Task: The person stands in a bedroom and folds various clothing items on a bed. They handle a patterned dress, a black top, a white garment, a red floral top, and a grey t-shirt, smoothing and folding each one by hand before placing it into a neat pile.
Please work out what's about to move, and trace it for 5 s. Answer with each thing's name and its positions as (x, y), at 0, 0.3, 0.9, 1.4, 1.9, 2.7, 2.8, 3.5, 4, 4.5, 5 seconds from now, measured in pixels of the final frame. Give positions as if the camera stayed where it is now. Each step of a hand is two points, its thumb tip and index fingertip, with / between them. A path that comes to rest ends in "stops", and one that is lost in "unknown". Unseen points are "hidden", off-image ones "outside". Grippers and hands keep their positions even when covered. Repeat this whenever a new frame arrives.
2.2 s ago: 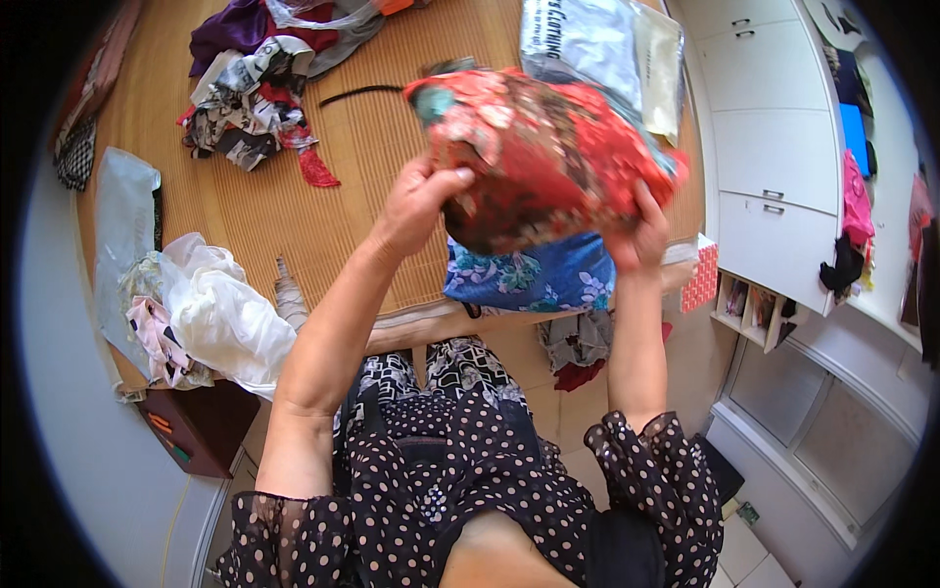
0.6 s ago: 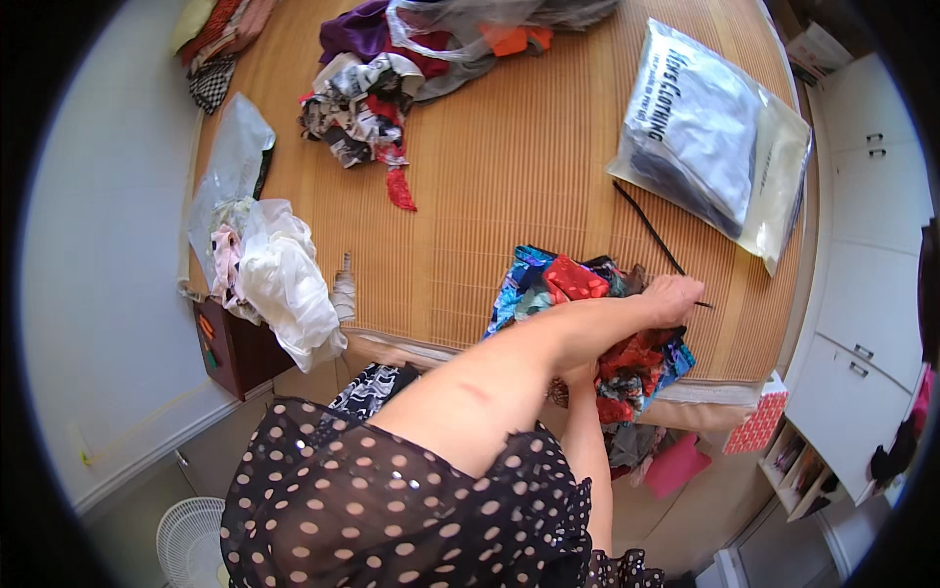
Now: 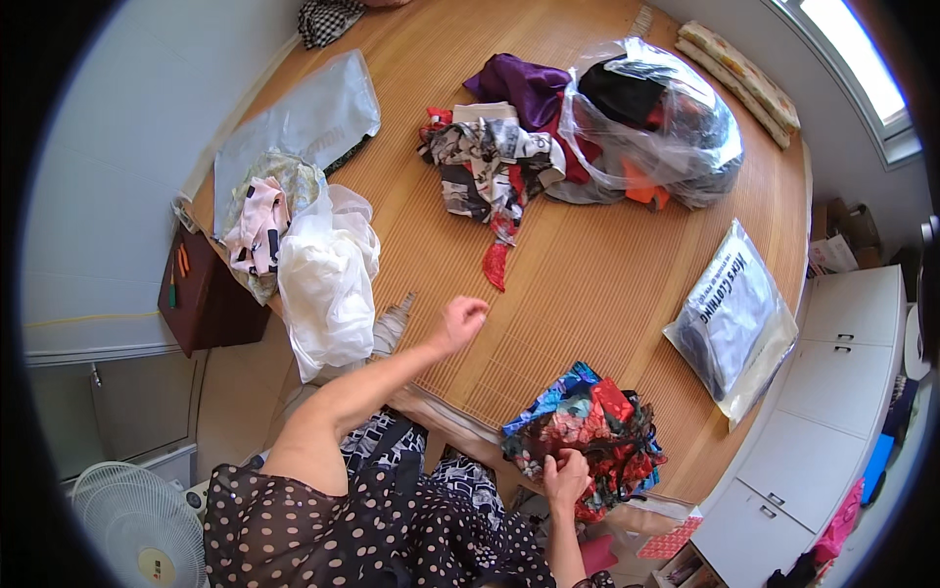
white, black and red patterned garment: (489, 169) (489, 169) (481, 236) (482, 252) (478, 272) (411, 120) stops
folded white cloth: (485, 113) (485, 113) (487, 155) (487, 160) (480, 192) (460, 69) stops
dark red garment: (574, 150) (574, 150) (574, 150) (574, 150) (574, 150) (574, 150) (554, 149) (509, 189) (461, 138) stops
grey and orange t-shirt: (620, 185) (620, 185) (620, 185) (620, 185) (620, 185) (620, 185) (620, 185) (620, 185) (620, 185) (596, 199) (565, 240)
left hand: (482, 319)/(483, 308) (470, 220)/(471, 197) (443, 276)/(441, 269) (451, 254)/(447, 250) (476, 250)/(472, 250) (543, 159)/(524, 125) (537, 167)/(530, 149) (484, 273)/(478, 234) (518, 170)/(519, 153) (542, 238)/(541, 238) (439, 299)/(441, 300)
right hand: (546, 456)/(562, 452) (535, 359)/(554, 345) (528, 360)/(555, 342) (531, 358)/(557, 340) (532, 358)/(556, 341) (536, 353)/(548, 343) stops

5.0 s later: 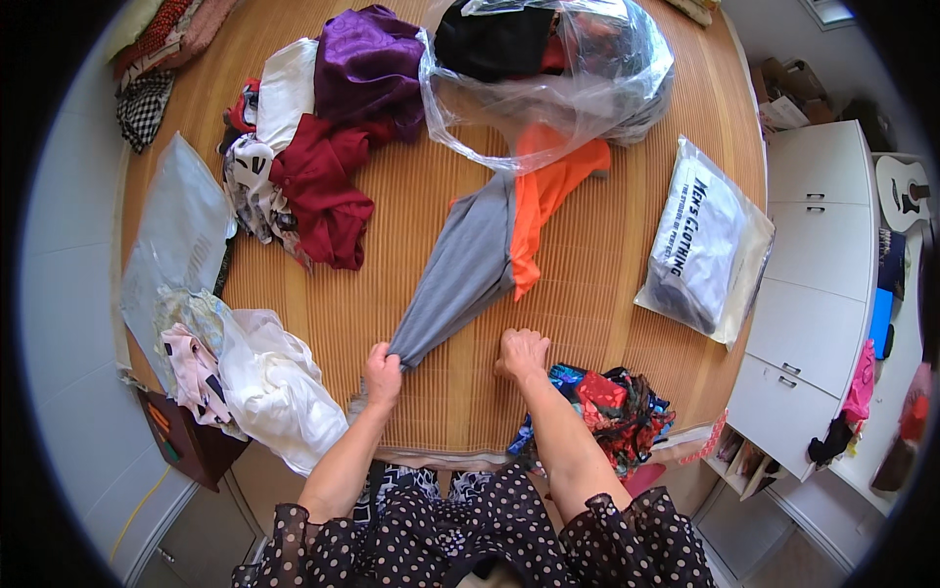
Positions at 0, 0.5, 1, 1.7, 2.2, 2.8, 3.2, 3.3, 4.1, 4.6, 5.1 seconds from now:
grey and orange t-shirt: (492, 243) (462, 305) (456, 347) (490, 425) (451, 359) (445, 340) (443, 333) (446, 334) (443, 336) (433, 352) (516, 305)
left hand: (391, 358)/(393, 356) (378, 425)/(381, 416) (362, 450)/(366, 438) (319, 415)/(322, 400) (307, 475)/(315, 465) (350, 467)/(358, 455) (357, 466)/(364, 464) (357, 463)/(362, 460) (459, 395)/(460, 384) (516, 294)/(505, 266) (402, 216)/(392, 194)
right hand: (508, 360)/(514, 344) (512, 355)/(519, 338) (527, 368)/(523, 359) (641, 451)/(626, 432) (594, 452)/(595, 440) (544, 441)/(544, 436) (539, 451)/(538, 449) (540, 451)/(538, 452) (517, 483)/(523, 478) (519, 490)/(522, 485) (680, 385)/(689, 374)

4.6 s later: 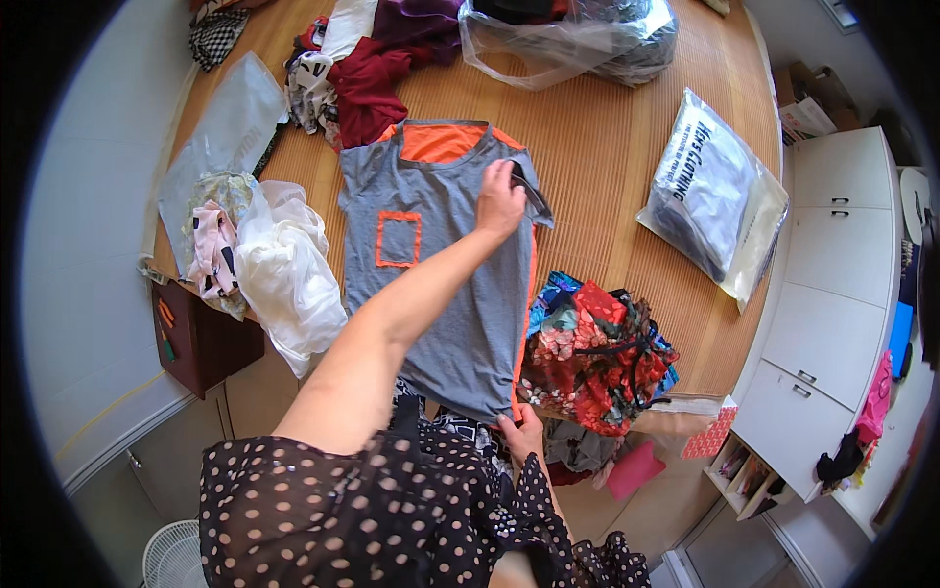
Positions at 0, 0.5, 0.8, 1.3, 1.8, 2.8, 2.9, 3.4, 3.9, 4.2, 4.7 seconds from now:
grey and orange t-shirt: (441, 265) (523, 215) (519, 216) (513, 214) (461, 261) (448, 273) (429, 280) (446, 243) (433, 231) (404, 223) (397, 177)
left hand: (519, 187)/(512, 163) (427, 103)/(422, 90) (356, 180)/(346, 175) (367, 173)/(363, 166) (313, 274)/(312, 263) (264, 282)/(266, 273) (252, 289)/(254, 280) (328, 151)/(328, 135) (474, 354)/(483, 346) (491, 324)/(493, 291) (423, 258)/(420, 222)
right hand: (501, 416)/(506, 413) (682, 301)/(692, 292) (527, 371)/(528, 363) (511, 346)/(508, 347) (518, 412)/(520, 411) (514, 414)/(518, 414) (506, 418)/(509, 416) (611, 288)/(619, 282) (566, 285)/(588, 275) (528, 229)/(533, 223) (544, 255)/(557, 237)

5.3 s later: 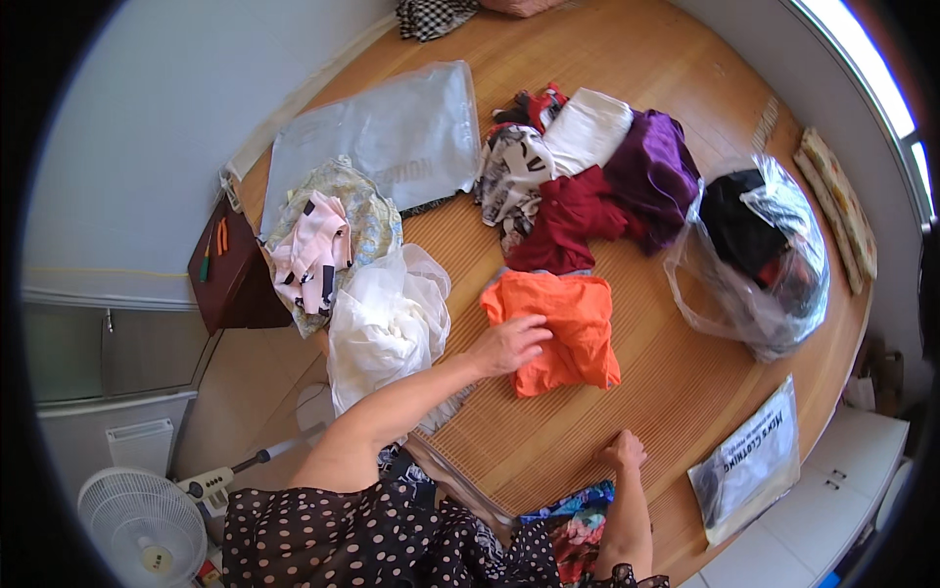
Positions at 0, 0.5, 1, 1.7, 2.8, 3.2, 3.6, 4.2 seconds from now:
red floral top: (579, 541) (579, 541) (579, 541) (579, 541) (579, 541) (596, 547) (597, 543) (610, 557)
blue floral garment: (570, 504) (570, 504) (570, 504) (570, 504) (572, 519) (607, 491) (607, 491) (597, 524)
large grey plastic garment bag: (374, 140) (374, 140) (484, 82) (579, 281) (602, 402) (545, 352) (559, 364) (563, 363)
left hand: (534, 347)/(544, 329) (441, 208)/(433, 181) (494, 229)/(514, 189) (480, 370)/(475, 362) (522, 427)/(535, 418) (424, 356)/(415, 335) (485, 477)/(512, 463) (490, 449)/(498, 446)
right hand: (599, 454)/(622, 441) (601, 456)/(620, 444) (603, 450)/(617, 441) (607, 450)/(619, 438) (545, 523)/(567, 521) (557, 520)/(588, 527) (557, 503)/(595, 515) (580, 527)/(603, 524)

